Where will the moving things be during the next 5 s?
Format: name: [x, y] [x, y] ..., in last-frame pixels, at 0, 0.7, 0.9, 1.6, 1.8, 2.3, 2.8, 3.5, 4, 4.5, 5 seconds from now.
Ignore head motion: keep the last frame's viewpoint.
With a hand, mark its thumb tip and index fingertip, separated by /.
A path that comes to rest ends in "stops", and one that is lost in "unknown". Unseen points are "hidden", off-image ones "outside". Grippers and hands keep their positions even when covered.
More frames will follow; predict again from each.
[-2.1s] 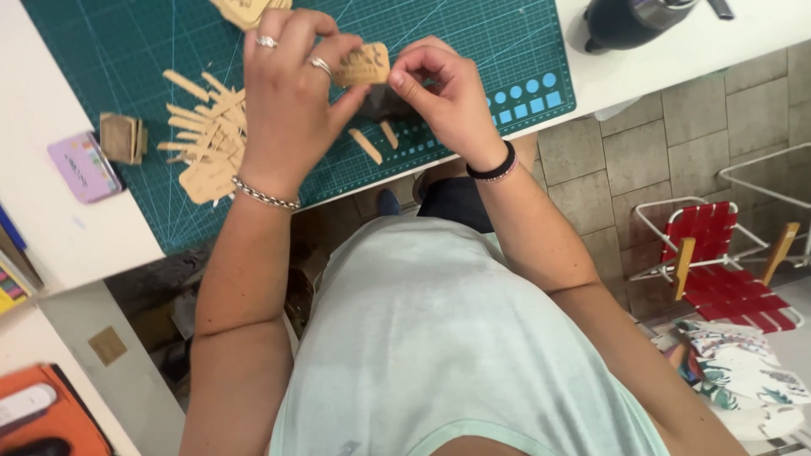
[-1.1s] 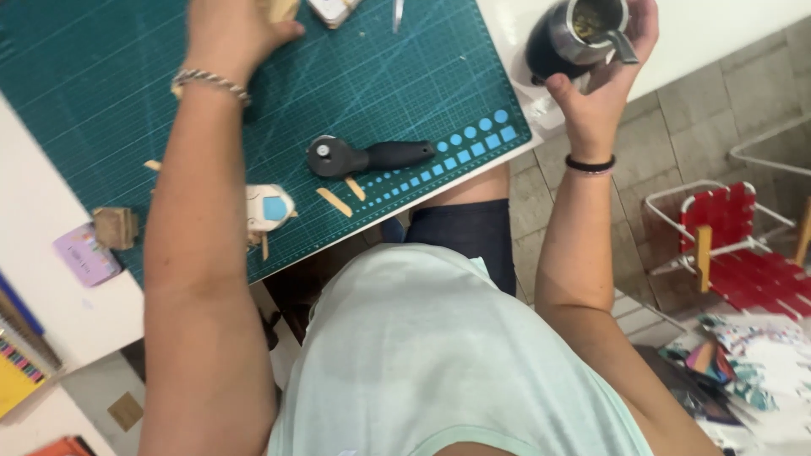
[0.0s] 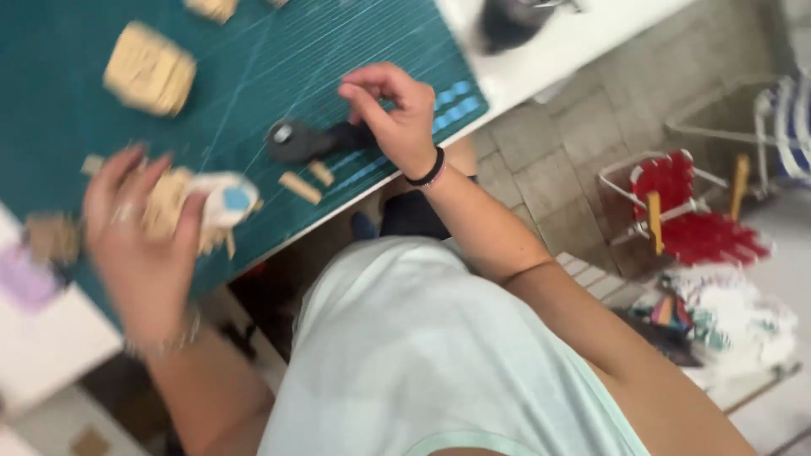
black and steel mate cup with straw: [513, 18] [525, 8] [506, 25] outside outside outside outside [316, 421] [430, 38] [423, 36] [423, 36]
black rotary cutter: [322, 139] [322, 139] [322, 139] [322, 139] [322, 139] [322, 139] [322, 139] [322, 139] [322, 139] [332, 132] [190, 200]
left hand: [191, 187]/[169, 164] [184, 217]/[157, 194] [184, 239]/[151, 222] [183, 331]/[147, 312] [180, 350]/[146, 335] [191, 349]/[158, 331] [192, 342]/[157, 325] [201, 313]/[171, 296] [249, 231]/[221, 184] [325, 143]/[346, 112] [219, 224]/[184, 187]
right hand: [352, 87]/[353, 85] [481, 45]/outside [466, 73]/outside outside outside outside outside [352, 440]/[327, 342] [408, 65]/outside [417, 78]/[480, 16] [277, 112]/[299, 11]

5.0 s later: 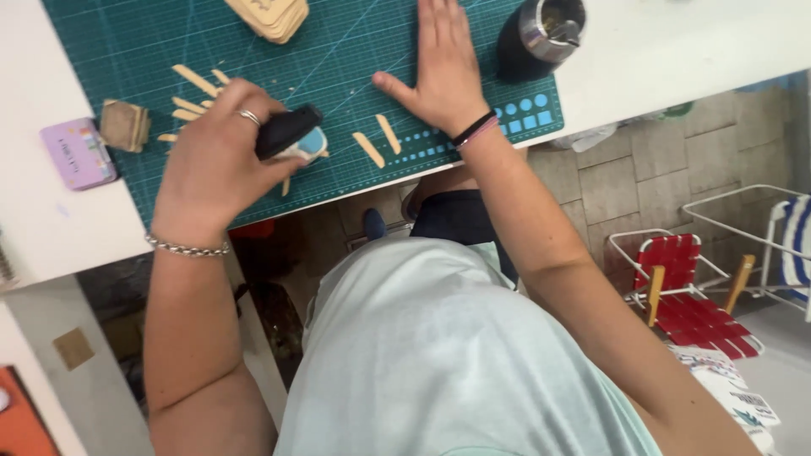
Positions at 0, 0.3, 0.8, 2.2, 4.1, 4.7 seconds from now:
black rotary cutter: [281, 132] [292, 138] [98, 269] [315, 163] [480, 120] [456, 160]
white corner punch with blue button: [304, 144] [304, 146] [136, 236] [327, 159] [300, 113] [300, 113]
printed kraft paper tag: [267, 8] [267, 8] [267, 8] [267, 8] hidden [402, 133]
pile of kraft paper scraps: [196, 111] [196, 111] [224, 142] [233, 155] stops
left hand: [298, 162]/[281, 118] [299, 164]/[299, 112] [166, 252]/[91, 215] [293, 167]/[329, 133] unknown
right hand: [373, 79]/outside [355, 127]/[376, 31] [222, 163]/[233, 68] [395, 83]/[407, 103] [488, 154]/[484, 129] [459, 186]/[466, 169]

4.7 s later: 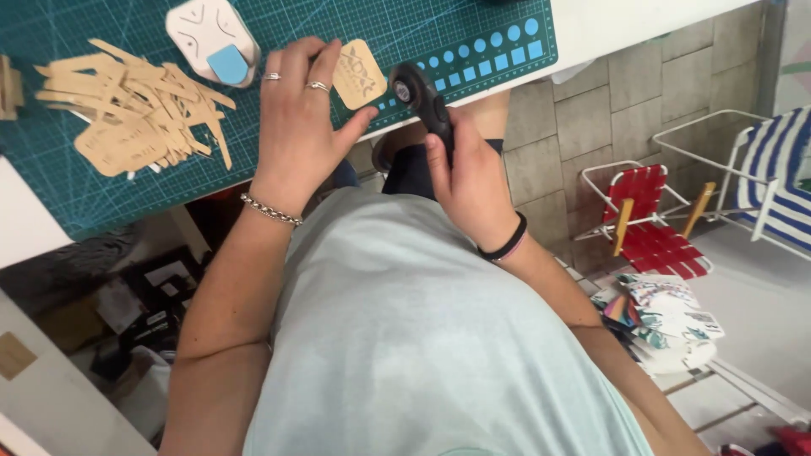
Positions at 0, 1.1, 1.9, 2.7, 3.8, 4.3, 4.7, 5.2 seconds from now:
black rotary cutter: [428, 108] [413, 109] [414, 106] [414, 98] [397, 37] [462, 84] [434, 114] [427, 125]
printed kraft paper tag: [359, 73] [352, 73] [352, 74] [351, 69] [348, 73] [363, 104] stops
left hand: [371, 104]/[337, 45] [361, 94]/[343, 64] [360, 94]/[344, 66] [362, 92]/[346, 68] [359, 96]/[340, 70] [355, 125]/[353, 82] [374, 114]/[347, 88] [372, 114]/[357, 90]
right hand: [433, 140]/[439, 117] [414, 143]/[435, 128] [414, 141]/[433, 122] [414, 135]/[440, 127] [396, 63]/[421, 46] [460, 115]/[481, 111] [437, 143]/[452, 120] [428, 153]/[452, 149]

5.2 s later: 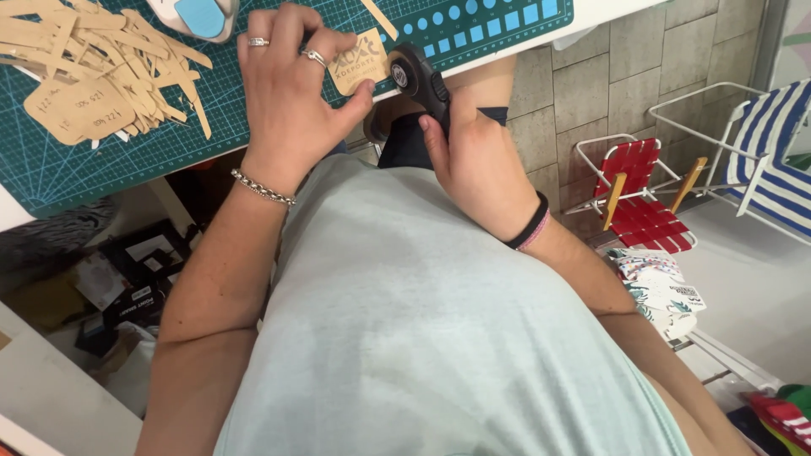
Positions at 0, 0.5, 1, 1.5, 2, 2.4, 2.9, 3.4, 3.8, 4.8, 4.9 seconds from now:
black rotary cutter: [426, 89] [427, 84] [429, 84] [428, 87] [430, 80] [427, 71] [429, 28] [451, 75] [426, 80] [414, 79] [415, 77]
left hand: [365, 74]/[348, 45] [366, 75]/[346, 44] [366, 78]/[344, 48] [365, 77]/[345, 45] [364, 70]/[345, 39] [363, 70]/[343, 39] [367, 75]/[330, 59] [353, 91]/[338, 45] [376, 81]/[332, 46] [371, 72]/[333, 33] [371, 74]/[334, 33]
right hand: [427, 120]/[453, 117] [425, 120]/[450, 123] [424, 122]/[447, 120] [420, 126]/[450, 119] [422, 115]/[454, 106] [418, 105]/[452, 91] [417, 47]/[448, 31] [447, 110]/[468, 92] [424, 119]/[449, 119] [411, 120]/[441, 116] [410, 117]/[440, 113]

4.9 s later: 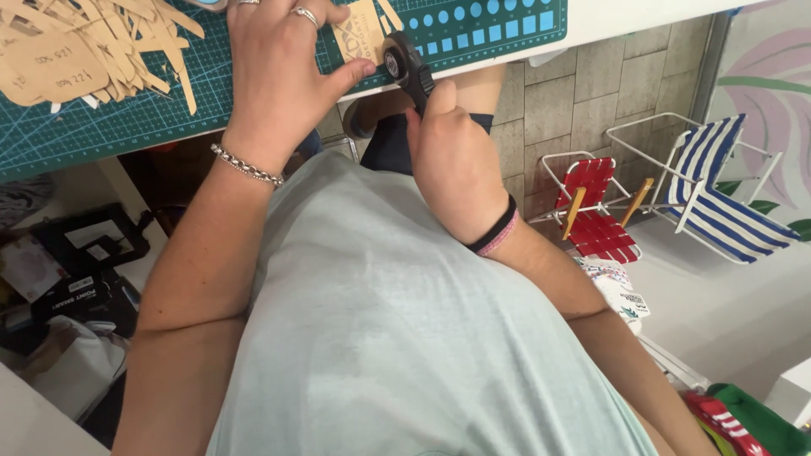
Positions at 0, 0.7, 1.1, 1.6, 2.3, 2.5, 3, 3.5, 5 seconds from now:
black rotary cutter: [412, 75] [416, 64] [411, 50] outside outside outside stops
printed kraft paper tag: [361, 35] [360, 34] [359, 32] [350, 38] [342, 42] [326, 55] [141, 31] outside outside
left hand: [375, 66]/[341, 18] [374, 71]/[333, 26] [374, 70]/[331, 29] [373, 70]/[335, 17] [328, 30]/[322, 13] [313, 52]/[300, 25] [138, 30]/[100, 15] outside outside
right hand: [408, 113]/[440, 112] [409, 103]/[439, 101] [407, 88]/[437, 80] outside [445, 2]/outside [408, 16]/outside outside outside [271, 11]/outside

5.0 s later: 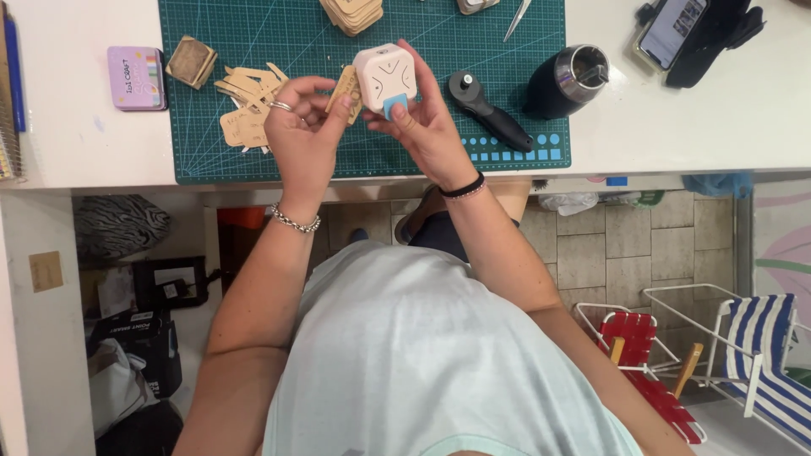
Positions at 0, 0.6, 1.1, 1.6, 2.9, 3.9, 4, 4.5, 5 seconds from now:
white corner punch with blue button: [385, 80] [402, 76] [391, 91] [386, 90] [379, 95] [392, 82] [394, 81] [393, 85] [388, 96]
left hand: [348, 94]/[333, 87] [346, 102]/[328, 83] [331, 92]/[309, 102] [349, 101]/[323, 104] [341, 100]/[326, 82] [335, 88]/[319, 77] [334, 89]/[319, 78] [353, 95]/[337, 78] [347, 102]/[331, 85]
right hand: [393, 107]/[402, 46] [407, 102]/[419, 45] [398, 120]/[409, 59] [388, 117]/[398, 61] [383, 118]/[389, 59] [401, 110]/[413, 59] [402, 110]/[414, 59] [395, 119]/[410, 57] [394, 124]/[396, 62]

